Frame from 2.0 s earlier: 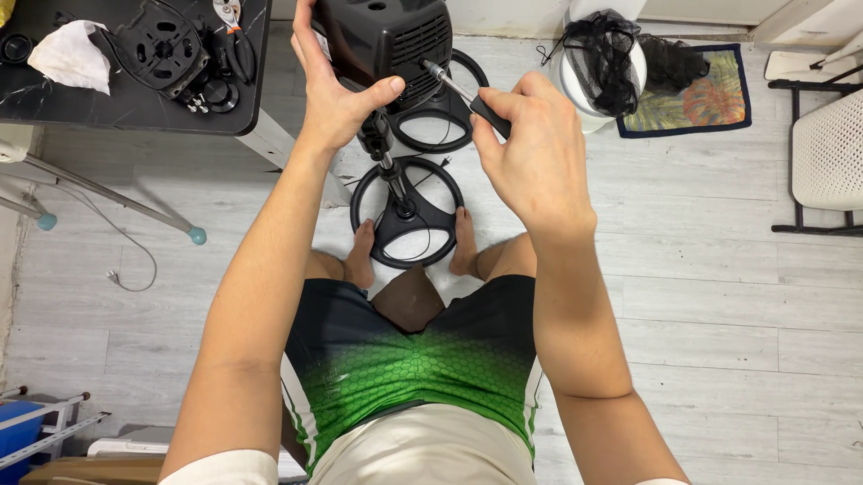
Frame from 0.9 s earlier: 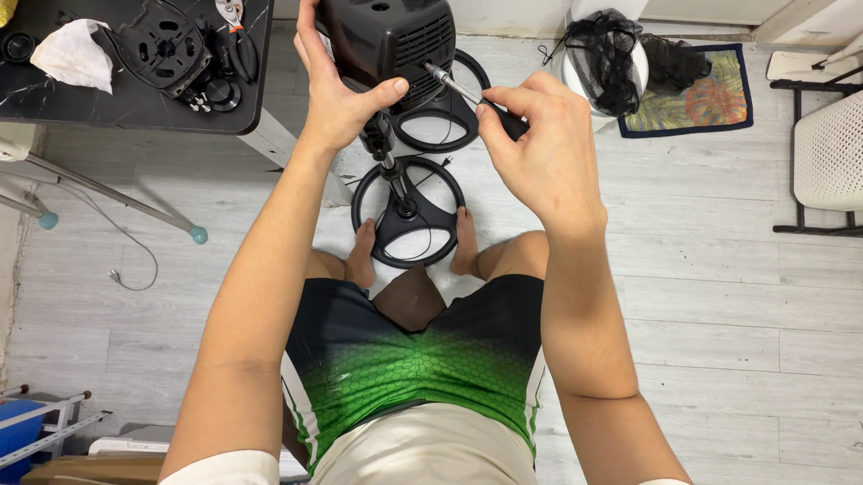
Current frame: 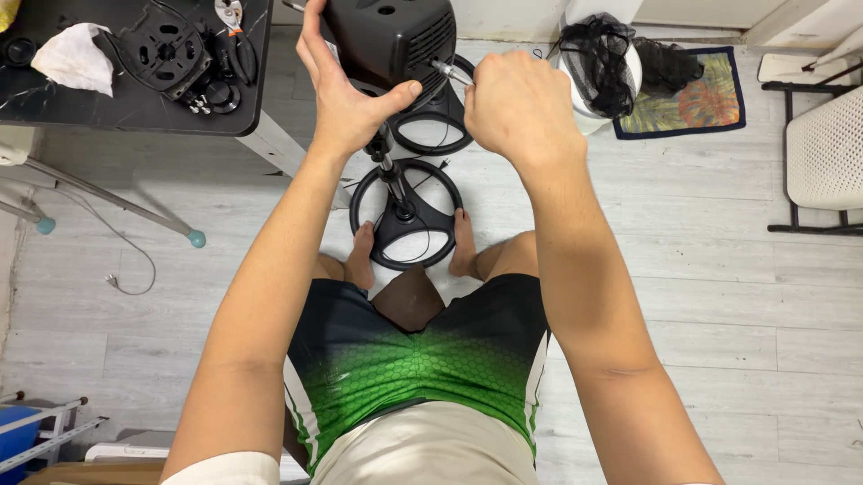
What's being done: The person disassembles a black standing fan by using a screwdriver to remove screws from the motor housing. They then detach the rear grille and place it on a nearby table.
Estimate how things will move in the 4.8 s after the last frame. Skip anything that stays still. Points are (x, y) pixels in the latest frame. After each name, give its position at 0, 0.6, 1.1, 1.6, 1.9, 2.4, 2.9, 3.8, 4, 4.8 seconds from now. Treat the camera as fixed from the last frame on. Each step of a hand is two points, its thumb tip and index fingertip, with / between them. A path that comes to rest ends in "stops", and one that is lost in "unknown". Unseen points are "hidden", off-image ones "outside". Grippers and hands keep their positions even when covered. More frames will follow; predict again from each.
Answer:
black vented motor cover: (392, 43) (396, 40) (398, 42) (399, 46) (400, 48) (396, 43) (399, 45) (463, 75) (478, 83) (515, 116)
black-handled screwdriver: (483, 89) (477, 93) (472, 95) (477, 102) (480, 107) (488, 104) (499, 112) (493, 152) (496, 163) (520, 152)
left hand: (417, 87)/(317, 3) (423, 90)/(324, 6) (426, 96)/(323, 10) (423, 99)/(323, 10) (421, 102)/(326, 14) (421, 91)/(315, 7) (427, 89)/(320, 10) (492, 138)/(444, 65) (489, 150)/(485, 89) (508, 178)/(538, 166)
right hand: (480, 89)/(496, 99) (464, 78)/(481, 101) (456, 88)/(474, 118) (446, 96)/(471, 104) (450, 103)/(467, 103) (453, 91)/(465, 87) (496, 62)/(477, 54) (513, 100)/(487, 86) (519, 116)/(494, 98) (525, 129)/(497, 118)

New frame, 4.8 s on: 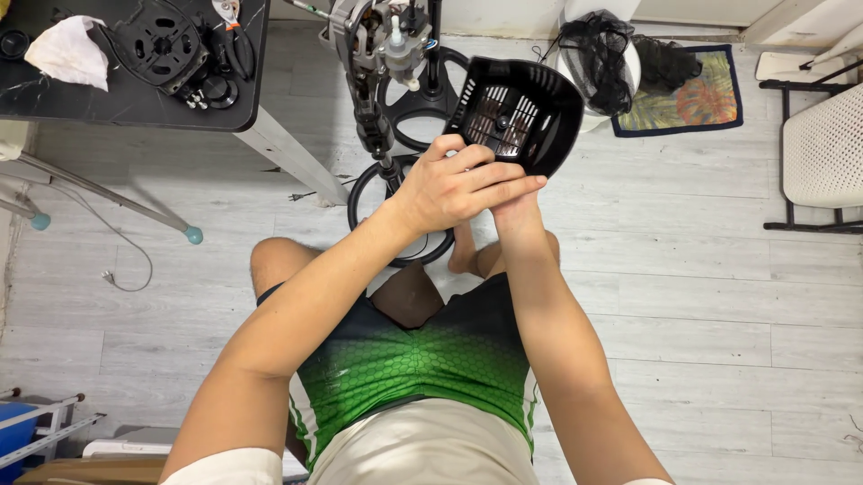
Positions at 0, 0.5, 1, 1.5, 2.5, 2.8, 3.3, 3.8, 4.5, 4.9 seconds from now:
black vented motor cover: (515, 119) (472, 142) (442, 155) (428, 151) (432, 145) (429, 152) (435, 163) (434, 166) (440, 170) (433, 160)
black-handled screwdriver: (520, 154) (536, 146) (534, 164) (526, 149) (465, 202) (458, 205) (506, 183) stops
left hand: (509, 182)/(539, 171) (472, 147)/(462, 147) (468, 171)/(474, 152) (457, 151)/(475, 127) (427, 150)/(426, 141) (426, 169)/(439, 167) (445, 196)/(444, 175) (449, 190)/(444, 170) (452, 197)/(445, 174) (463, 175)/(450, 187)
right hand: (525, 131)/(497, 119) (523, 123)/(493, 111) (526, 130)/(493, 137) (511, 117)/(485, 116) (507, 149)/(468, 150) (498, 160)/(466, 153) (492, 163)/(458, 150) (491, 169)/(461, 154) stops

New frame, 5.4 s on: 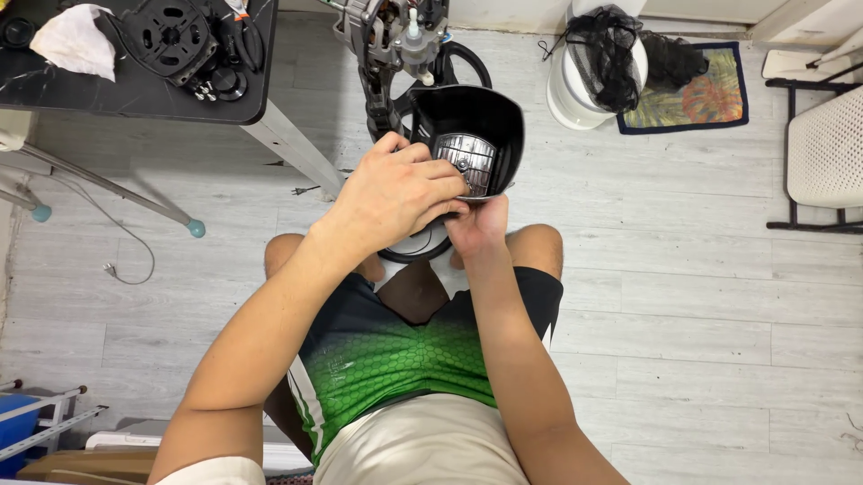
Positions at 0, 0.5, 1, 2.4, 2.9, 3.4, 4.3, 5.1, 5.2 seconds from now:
black vented motor cover: (467, 143) (487, 145) (493, 156) (465, 165) (460, 180) (456, 176) (454, 185) (444, 184) (440, 185)
black-handled screwdriver: (473, 210) (435, 233) hidden (556, 167) (536, 164) (479, 202) (483, 202) (505, 177) (534, 144)
left hand: (464, 206)/(455, 189) (468, 220)/(462, 205) (491, 233)/(450, 124) (493, 222)/(395, 124) (390, 165)/(449, 149) (380, 172)/(435, 156) (379, 166)/(434, 161) (374, 174)/(421, 156) (377, 178)/(423, 158)
right hand: (480, 175)/(463, 163) (498, 166)/(469, 156) (519, 169)/(477, 152) (528, 160)/(537, 129) (504, 161)/(518, 157) (515, 233)/(497, 198) (477, 212)/(484, 203) (510, 189)/(520, 183) (511, 169)/(524, 179)

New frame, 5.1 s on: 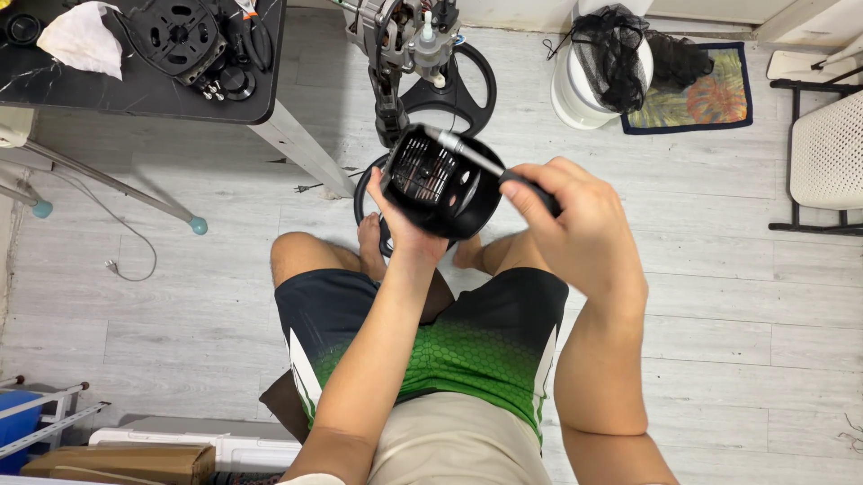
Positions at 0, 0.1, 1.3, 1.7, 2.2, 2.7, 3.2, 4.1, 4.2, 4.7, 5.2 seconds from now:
black vented motor cover: (442, 181) (439, 182) (438, 192) (438, 184) (428, 167) (444, 170) (395, 166) (330, 178) (328, 179) (322, 166) (326, 158)
black-handled screwdriver: (504, 174) (533, 140) (501, 122) (505, 119) (516, 158) (519, 167) (499, 151) (504, 214) (503, 214) (486, 184) (489, 161)
left hand: (372, 172)/(419, 153) (376, 175)/(421, 155) (402, 183)/(430, 173) (352, 209)/(407, 147) (434, 243)/(388, 139) (458, 207)/(453, 196) (415, 166)/(420, 168) (339, 123)/(350, 122) (338, 121)/(350, 119) (332, 105)/(343, 102) (337, 97)/(349, 92)
right hand: (509, 186)/(519, 179) (510, 166)/(523, 175) (481, 173)/(501, 163) (483, 157)/(504, 152) (533, 156)/(499, 158) (520, 186)/(475, 150) (517, 161)/(473, 177) (499, 227)/(501, 204) (502, 227)/(501, 204) (482, 195)/(488, 176) (488, 174)/(493, 151)

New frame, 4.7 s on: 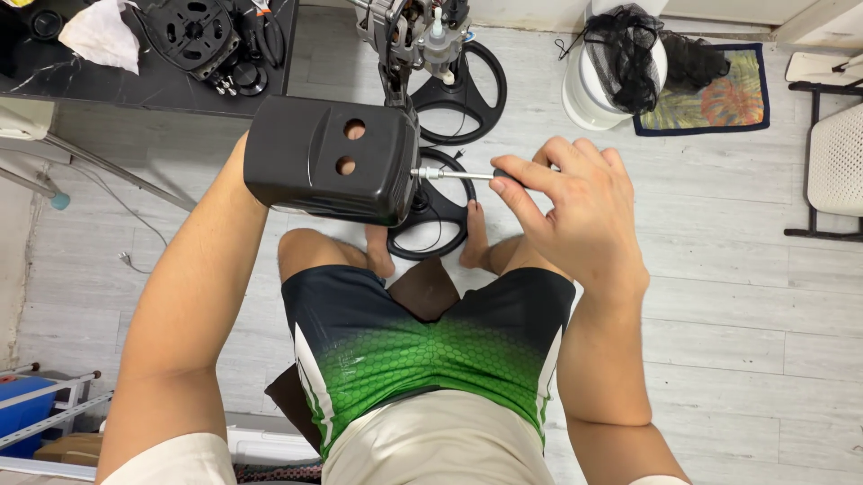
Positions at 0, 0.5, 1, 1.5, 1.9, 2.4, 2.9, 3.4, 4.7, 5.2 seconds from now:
black vented motor cover: (333, 159) (337, 152) (338, 150) (357, 143) (356, 142) (368, 141) (376, 170) (378, 163) (378, 151) (401, 161)
black-handled screwdriver: (496, 176) (500, 154) (482, 164) (486, 164) (489, 167) (484, 165) (497, 177) (509, 170) (462, 219) (417, 232)
left hand: (344, 99)/(356, 96) (350, 91)/(362, 86) (353, 94)/(364, 88) (355, 107)/(364, 102) (356, 119)/(365, 113) (372, 137)/(381, 132) (390, 145)/(401, 136) (391, 131)/(402, 121) (389, 142)/(403, 129) (396, 171)/(395, 155)
right hand: (492, 188)/(499, 168) (499, 166)/(504, 143) (476, 170)/(475, 161) (452, 171)/(460, 161) (438, 175)/(453, 158) (441, 162)/(437, 154) (446, 184)/(453, 171) (457, 173)/(458, 167) (455, 123)/(439, 138) (448, 150)/(420, 160)

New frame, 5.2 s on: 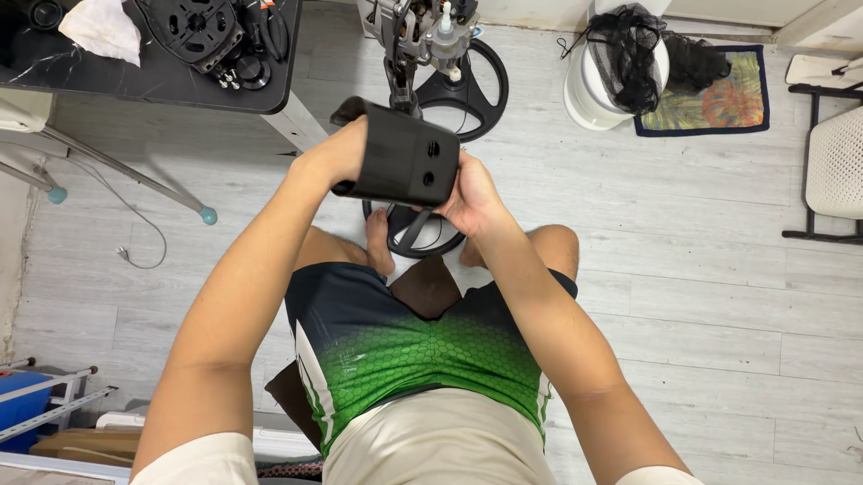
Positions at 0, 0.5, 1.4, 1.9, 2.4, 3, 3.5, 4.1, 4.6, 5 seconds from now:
black vented motor cover: (402, 155) (445, 129) (458, 125) (481, 117) (442, 125) (445, 156) (421, 147) (433, 163) (433, 153) (433, 151)
black-handled screwdriver: (417, 226) (417, 215) hidden hidden hidden (519, 138) (499, 128) (455, 167) (449, 157) (450, 157)
left hand: (397, 164)/(396, 148) (435, 151)/(446, 150) (495, 191)/(404, 95) (488, 198)/(446, 88) (440, 206)/(429, 123) (383, 174)/(382, 107) (355, 152)/(405, 129) (362, 170)/(415, 143) stops
right hand: (449, 144)/(421, 153) (477, 135)/(448, 125) (486, 132)/(454, 112) (488, 122)/(454, 105) (495, 117)/(468, 113) (492, 123)/(482, 117) (489, 136)/(468, 94) (485, 197)/(471, 158) (468, 178)/(476, 178) (471, 176)/(475, 174)

